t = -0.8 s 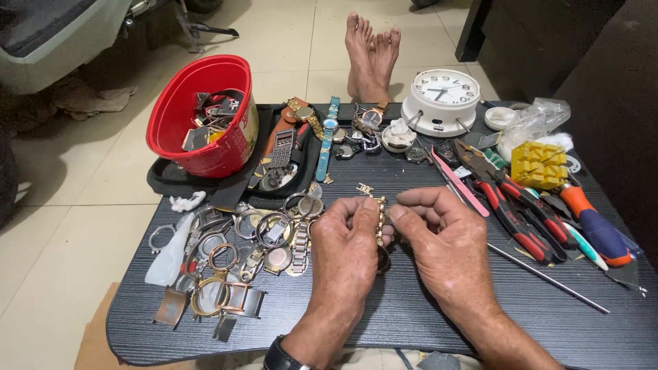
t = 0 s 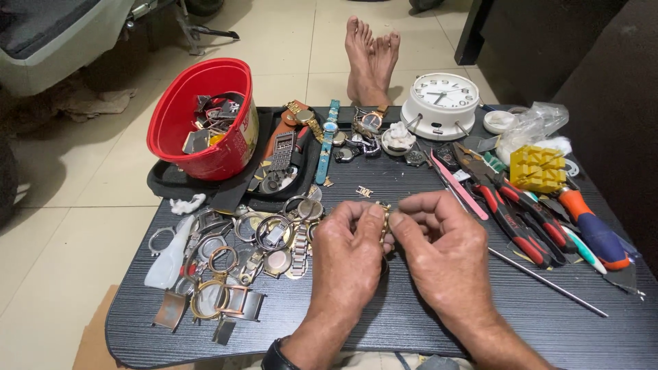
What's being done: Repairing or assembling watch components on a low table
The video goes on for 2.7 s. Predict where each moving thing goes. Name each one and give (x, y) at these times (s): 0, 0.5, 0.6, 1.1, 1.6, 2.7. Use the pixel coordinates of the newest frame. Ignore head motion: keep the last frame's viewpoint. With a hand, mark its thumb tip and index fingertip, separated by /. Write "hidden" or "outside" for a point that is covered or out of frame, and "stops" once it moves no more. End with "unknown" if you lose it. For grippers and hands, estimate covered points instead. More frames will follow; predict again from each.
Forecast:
gold watch with link bracelet: (386, 234) (377, 248) (376, 248) (384, 224) (394, 234) (392, 238)
small hammer with thin steel handle: (535, 274) (535, 274) (535, 274) (535, 274) (458, 229) (426, 213)
left hand: (380, 213)/(385, 219) (382, 213)/(393, 225) (382, 214)/(391, 228) (386, 230)/(398, 215) (399, 235)/(394, 234) (399, 242)/(392, 242)
right hand: (395, 224)/(399, 213) (397, 226)/(390, 209) (397, 227)/(387, 210) (397, 221)/(393, 218) (474, 245)/(485, 242) (440, 235)/(438, 228)

